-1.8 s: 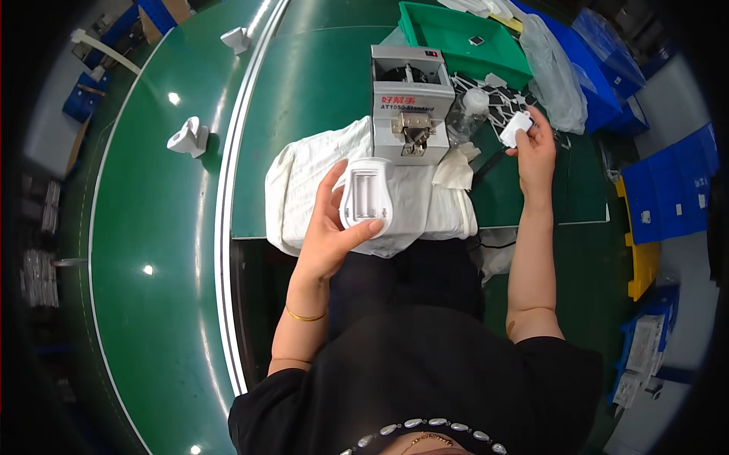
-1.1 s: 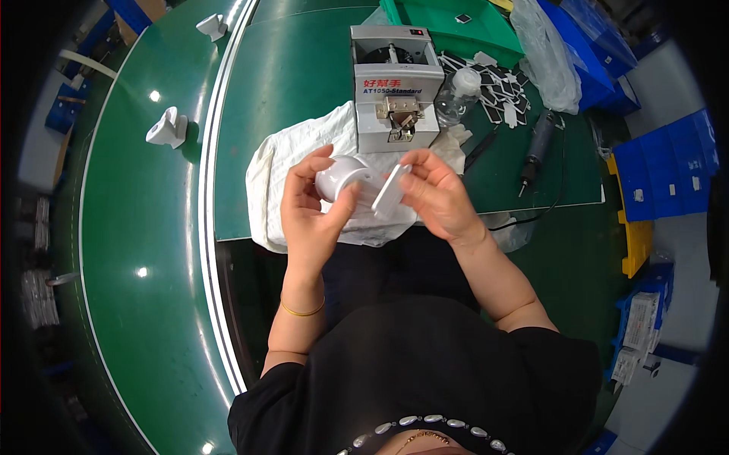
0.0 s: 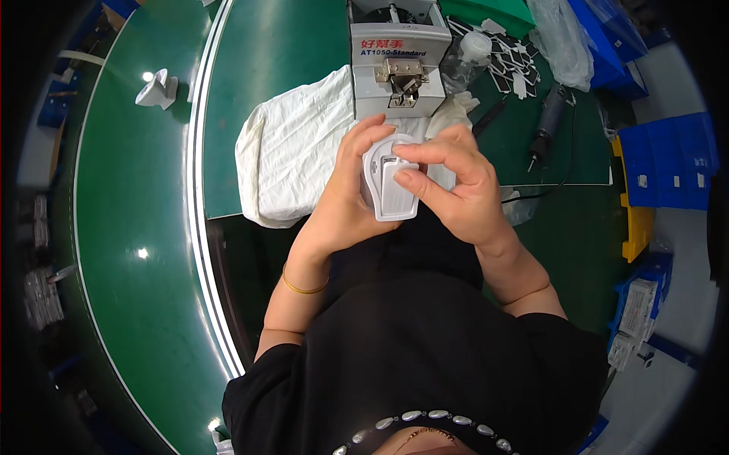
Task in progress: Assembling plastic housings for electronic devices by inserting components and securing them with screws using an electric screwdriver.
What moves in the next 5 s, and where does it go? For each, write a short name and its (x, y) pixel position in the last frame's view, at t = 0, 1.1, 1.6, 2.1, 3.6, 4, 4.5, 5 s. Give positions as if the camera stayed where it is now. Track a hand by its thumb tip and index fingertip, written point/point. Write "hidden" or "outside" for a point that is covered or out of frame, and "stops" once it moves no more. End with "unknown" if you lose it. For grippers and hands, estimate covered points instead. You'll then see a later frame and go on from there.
white plastic housing: (391, 176) (409, 168) (412, 179) (427, 195) (409, 191) (419, 197) (426, 199) (416, 191)
white battery cover: (396, 188) (413, 175) (415, 186) (422, 194) (412, 194) (416, 201) (419, 202) (412, 194)
dark gray electric screwdriver: (548, 123) (548, 123) (568, 123) outside (517, 35) (466, 79) (425, 78) (504, 67)
left hand: (401, 208)/(391, 128) (427, 201)/(390, 134) (421, 210)/(411, 158) (422, 218)/(419, 167) (417, 217)/(423, 174) (416, 218)/(425, 176) (416, 218)/(423, 177) (408, 222)/(420, 176)
right hand: (405, 178)/(399, 155) (533, 101)/(545, 95) (574, 107)/(563, 91) (439, 4)/outside (433, 64)/(449, 17) (438, 120)/(458, 65) (425, 125)/(435, 76) (541, 57)/(542, 41)

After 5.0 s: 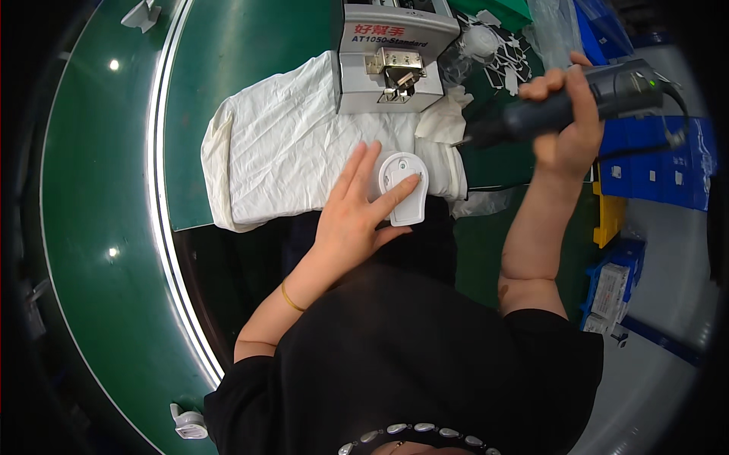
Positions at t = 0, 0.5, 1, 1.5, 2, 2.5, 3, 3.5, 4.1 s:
white plastic housing: (402, 189) (383, 183) (77, 191) (97, 146) stops
white plastic housing: (189, 423) (189, 423) (189, 423) (189, 423) (163, 384) (122, 333) (390, 156) (396, 165) (395, 178)
white battery cover: hidden hidden hidden hidden (507, 46) (530, 81) (453, 139) (422, 180) (406, 200)
dark gray electric screwdriver: (569, 105) (536, 128) (534, 121) (541, 137) stops
left hand: (399, 227)/(417, 182) (366, 211)/(387, 197) (115, 177)/(106, 183) (136, 358)/(123, 355) (153, 367)/(144, 367) (121, 248)/(124, 254) (409, 199)/(389, 163) (419, 208)/(377, 162) (399, 209)/(354, 134)
right hand: (569, 74)/(568, 54) (531, 104)/(534, 105) (527, 100)/(544, 97) (518, 87)/(526, 79) (498, 52)/(503, 54) (530, 82)/(537, 54) (463, 134)/(459, 90) (427, 178)/(440, 136) (419, 189)/(430, 113)

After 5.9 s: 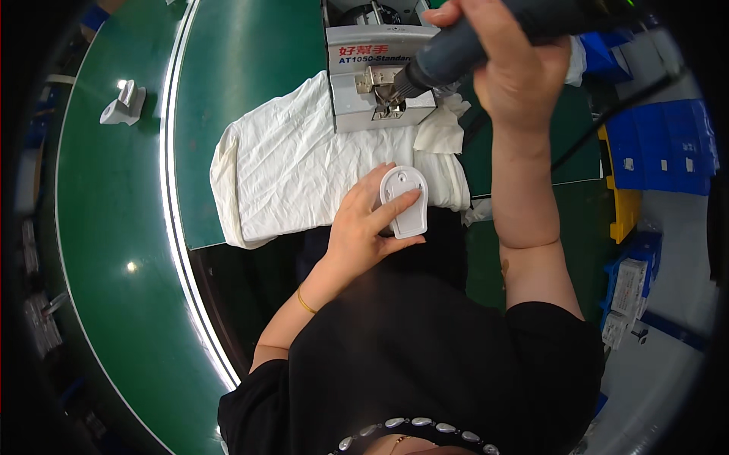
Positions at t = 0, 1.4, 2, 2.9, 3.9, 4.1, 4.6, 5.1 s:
white plastic housing: (404, 201) (408, 196) (410, 196) (411, 191) stops
white battery cover: (407, 212) (413, 209) (415, 209) (414, 197) stops
dark gray electric screwdriver: (501, 32) (484, 172) (461, 143) (543, 118) (544, 126) stops
small white wiping cloth: (441, 127) (441, 127) (441, 127) (441, 127) (516, 57) (486, 43) (486, 46) (430, 159)
left hand: (415, 239)/(417, 194) (415, 230)/(420, 190) (416, 229)/(421, 189) (425, 228)/(386, 144) (425, 225)/(393, 145) (426, 226)/(380, 142) (424, 227)/(371, 139) (423, 221)/(370, 140)
right hand: outside (464, 134)/(494, 59) (433, 150)/(451, 85) (540, 95)/(545, 98) (511, 48)/(512, 37) (495, 39)/(489, 30) (494, 41)/(487, 33) (428, 164)/(421, 157)

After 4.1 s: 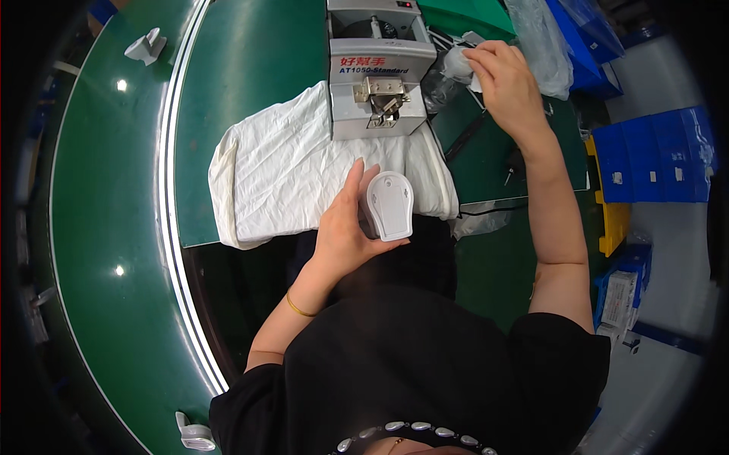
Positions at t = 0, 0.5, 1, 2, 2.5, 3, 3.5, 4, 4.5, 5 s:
white plastic housing: (390, 205) (388, 205) (388, 205) (386, 203) (386, 206) (385, 204) (385, 203) (375, 208) (109, 184) (120, 162)
small white wiping cloth: (467, 66) (468, 68) (410, 179) (392, 237) (422, 241) (423, 234) (457, 112) (468, 127) stops
left hand: (403, 239)/(361, 161) (401, 240)/(352, 158) (401, 234)/(351, 158) (396, 231)/(351, 156) (400, 230)/(353, 159) (400, 230)/(353, 157) (396, 231)/(352, 154) (362, 221)/(303, 155) (125, 178)/(116, 193) (155, 359)/(129, 329)
right hand: (479, 60)/(473, 51) (478, 62)/(472, 53) (406, 181)/(399, 176) (394, 241)/(390, 235) (407, 235)/(405, 232) (406, 230)/(404, 225) (451, 121)/(453, 105) (390, 226)/(390, 196) (378, 235)/(365, 213) (376, 238)/(367, 226)

